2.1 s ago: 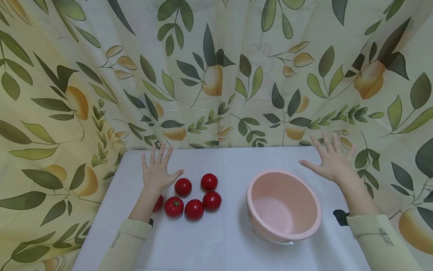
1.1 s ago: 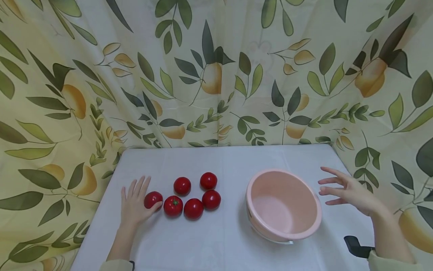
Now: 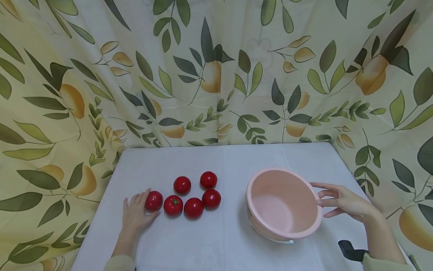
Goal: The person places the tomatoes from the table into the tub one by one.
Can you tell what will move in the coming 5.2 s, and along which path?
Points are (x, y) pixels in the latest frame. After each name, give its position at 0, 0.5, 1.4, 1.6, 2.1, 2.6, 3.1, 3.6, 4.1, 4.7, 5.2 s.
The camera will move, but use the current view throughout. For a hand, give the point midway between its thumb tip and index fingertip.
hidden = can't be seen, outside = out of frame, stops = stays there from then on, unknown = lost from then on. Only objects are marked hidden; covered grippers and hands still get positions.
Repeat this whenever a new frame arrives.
red tomato: (154, 201) (154, 201) (194, 167) (213, 165) (259, 176) (288, 194) (291, 204) (290, 205) (283, 205) (268, 219) (268, 219)
left hand: (162, 201) (162, 199) (203, 165) (221, 164) (267, 176) (296, 195) (299, 204) (298, 205) (297, 203) (301, 202) (296, 193)

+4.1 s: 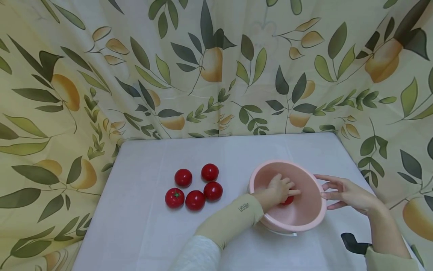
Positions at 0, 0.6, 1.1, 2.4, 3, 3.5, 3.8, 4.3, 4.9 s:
red tomato: (287, 199) (271, 213) stops
red tomato with green stem: (175, 198) (175, 198) (175, 198) (176, 198) (174, 198) (178, 188) (198, 177) (247, 172) (286, 184)
left hand: (301, 196) (304, 196) (300, 187) (184, 197) (181, 198) (186, 188) (205, 177) (252, 170) (291, 183)

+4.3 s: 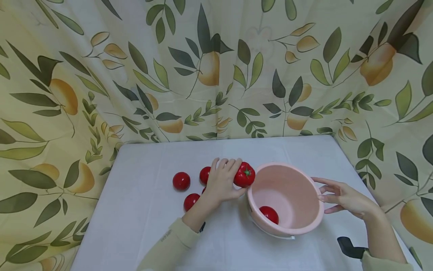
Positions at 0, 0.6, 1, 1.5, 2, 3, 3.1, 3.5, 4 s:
red tomato with green stem: (244, 175) (283, 186) (296, 199) (291, 206) (289, 209) (287, 213) stops
left hand: (250, 173) (289, 185) (301, 199) (298, 206) (295, 208) (308, 194) (301, 191) (261, 180) (199, 171)

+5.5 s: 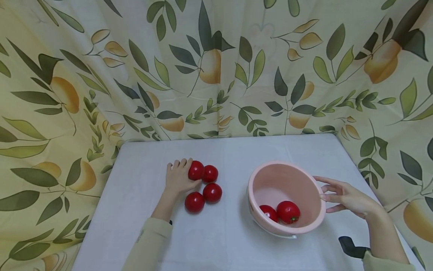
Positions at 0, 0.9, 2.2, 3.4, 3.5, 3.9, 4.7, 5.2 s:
red tomato: (196, 171) (267, 176) (278, 198) (268, 195) stops
left hand: (204, 169) (273, 175) (281, 196) (284, 183) (276, 182) (230, 181) (201, 200) (202, 202)

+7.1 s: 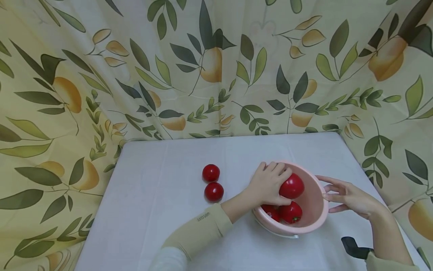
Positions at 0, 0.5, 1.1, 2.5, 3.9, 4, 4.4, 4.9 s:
red tomato: (214, 192) (214, 192) (214, 192) hidden (215, 192) (217, 193) (230, 178) (264, 175)
left hand: (297, 186) (296, 193) (293, 192) (240, 176) (222, 192) (223, 192) (236, 179) (269, 175)

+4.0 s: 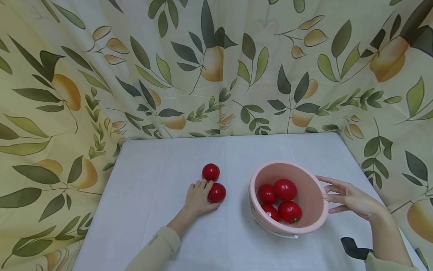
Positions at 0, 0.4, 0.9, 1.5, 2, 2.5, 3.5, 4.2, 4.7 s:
red tomato: (216, 193) (230, 178) (265, 175) (286, 198) (288, 212) (284, 215) stops
left hand: (223, 192) (236, 179) (270, 175) (291, 198) (290, 209) (287, 211) (269, 169) (220, 171) (218, 173)

